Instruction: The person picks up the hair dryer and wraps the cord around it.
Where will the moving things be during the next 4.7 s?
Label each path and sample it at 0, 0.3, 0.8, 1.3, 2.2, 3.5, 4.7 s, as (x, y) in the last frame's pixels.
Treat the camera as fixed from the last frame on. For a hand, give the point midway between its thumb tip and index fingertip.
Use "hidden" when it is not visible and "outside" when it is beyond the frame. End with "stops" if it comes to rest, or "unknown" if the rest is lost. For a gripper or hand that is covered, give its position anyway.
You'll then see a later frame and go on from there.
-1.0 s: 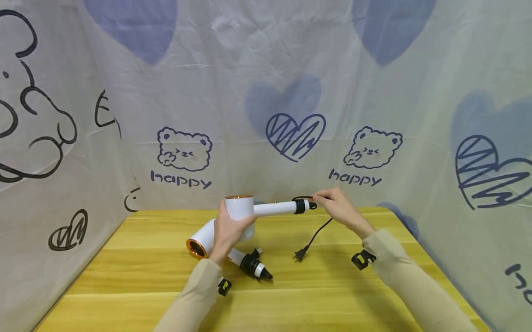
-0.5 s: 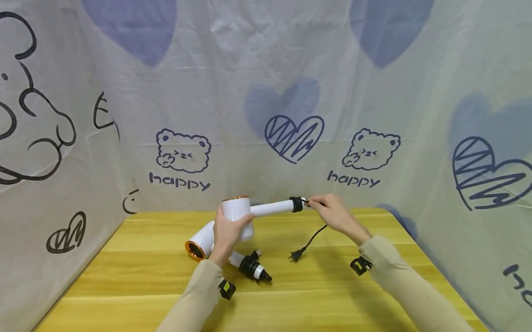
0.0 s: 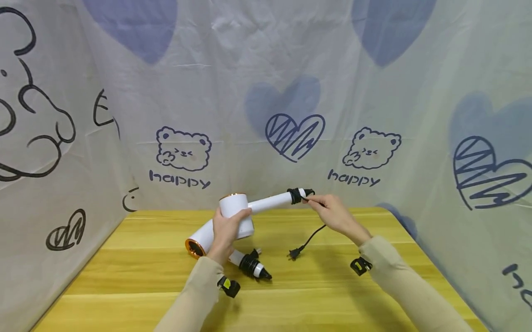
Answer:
white hair dryer with black cord: (254, 207) (250, 205) (252, 205) (253, 204) (259, 205) (270, 218) (273, 225)
left hand: (239, 204) (236, 203) (237, 204) (238, 201) (244, 204) (257, 216) (257, 217)
right hand: (302, 199) (301, 205) (300, 205) (301, 212) (314, 216) (324, 207) (310, 194)

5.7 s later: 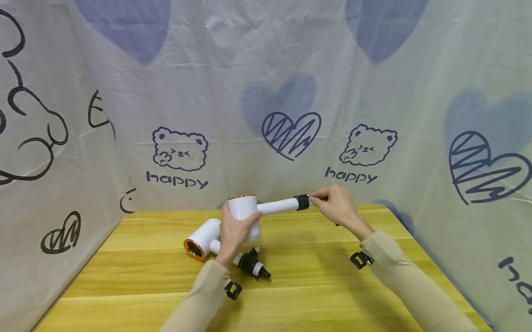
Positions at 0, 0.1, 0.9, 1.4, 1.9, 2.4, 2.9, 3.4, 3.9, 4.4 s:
white hair dryer with black cord: (263, 208) (262, 207) (259, 207) (253, 203) (257, 205) (271, 217) (277, 230) (270, 222) (262, 208) (256, 207)
left hand: (246, 204) (245, 202) (243, 205) (238, 205) (245, 205) (259, 214) (261, 218) (251, 213) (243, 203) (240, 206)
right hand: (305, 197) (304, 199) (308, 209) (316, 216) (322, 220) (327, 204) (321, 197) (312, 205) (305, 207) (300, 208)

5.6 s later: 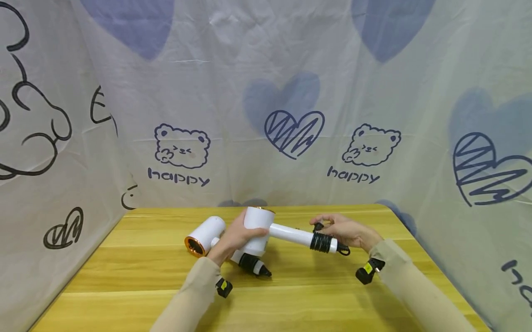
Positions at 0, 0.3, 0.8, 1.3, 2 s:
white hair dryer with black cord: (278, 231) (284, 237) (292, 240) (300, 245) (301, 243)
left hand: (262, 218) (267, 222) (272, 224) (281, 230) (285, 227)
right hand: (309, 226) (308, 226) (305, 238) (312, 247) (312, 247)

